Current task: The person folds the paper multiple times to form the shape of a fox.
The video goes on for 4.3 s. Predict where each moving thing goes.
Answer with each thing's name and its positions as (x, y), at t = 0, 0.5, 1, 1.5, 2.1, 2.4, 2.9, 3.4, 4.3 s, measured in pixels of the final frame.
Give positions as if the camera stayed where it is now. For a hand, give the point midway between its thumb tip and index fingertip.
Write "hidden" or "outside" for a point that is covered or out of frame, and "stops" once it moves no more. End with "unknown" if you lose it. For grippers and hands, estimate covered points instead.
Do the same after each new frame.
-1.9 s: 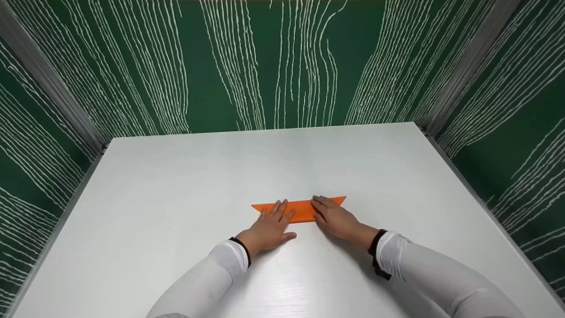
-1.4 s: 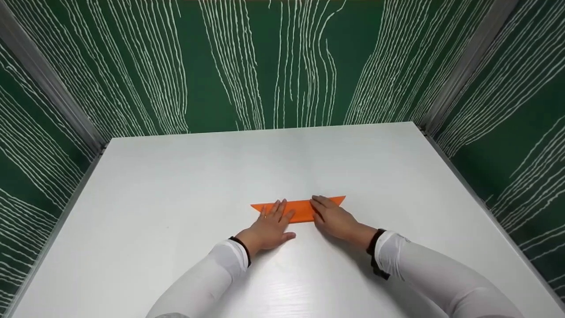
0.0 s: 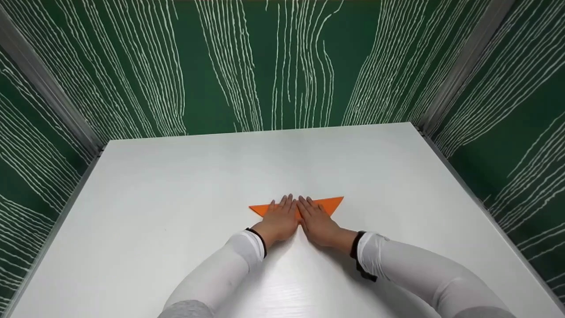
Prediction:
right hand: (310, 210) (310, 209) (310, 209) (313, 209) (332, 205) (335, 205) stops

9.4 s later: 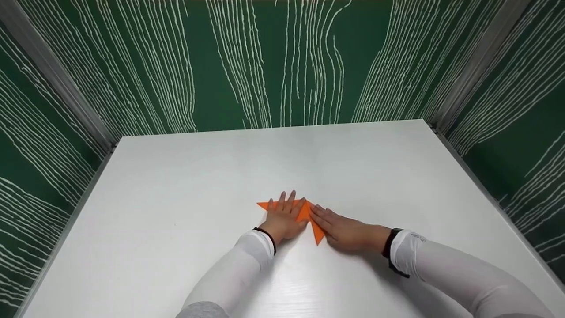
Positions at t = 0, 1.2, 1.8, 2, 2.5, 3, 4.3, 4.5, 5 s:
right hand: (327, 222) (325, 215) (321, 212) (323, 212) (328, 216) (339, 225) (343, 233) (341, 230) (324, 215)

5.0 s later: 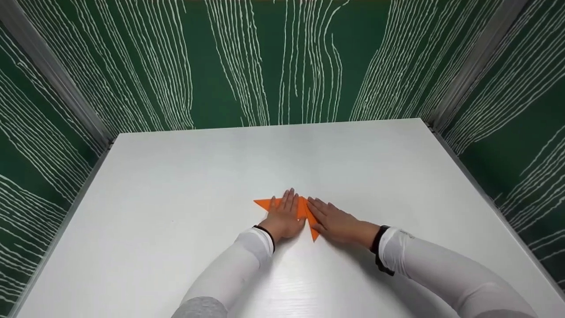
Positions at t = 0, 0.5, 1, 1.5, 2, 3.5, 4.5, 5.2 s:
orange origami paper: (303, 209) (303, 209) (297, 211) (297, 210) (298, 210) (307, 217) (306, 217) (304, 222)

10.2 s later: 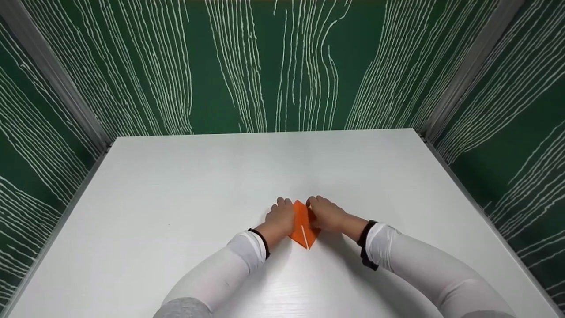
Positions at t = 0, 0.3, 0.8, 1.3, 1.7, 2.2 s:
orange origami paper: (302, 224) (301, 221) (300, 199) (299, 207) (296, 206) hidden
left hand: (300, 212) (301, 207) (301, 196) (300, 202) (295, 208) unknown
right hand: (319, 215) (317, 215) (319, 195) (320, 202) (319, 207) unknown

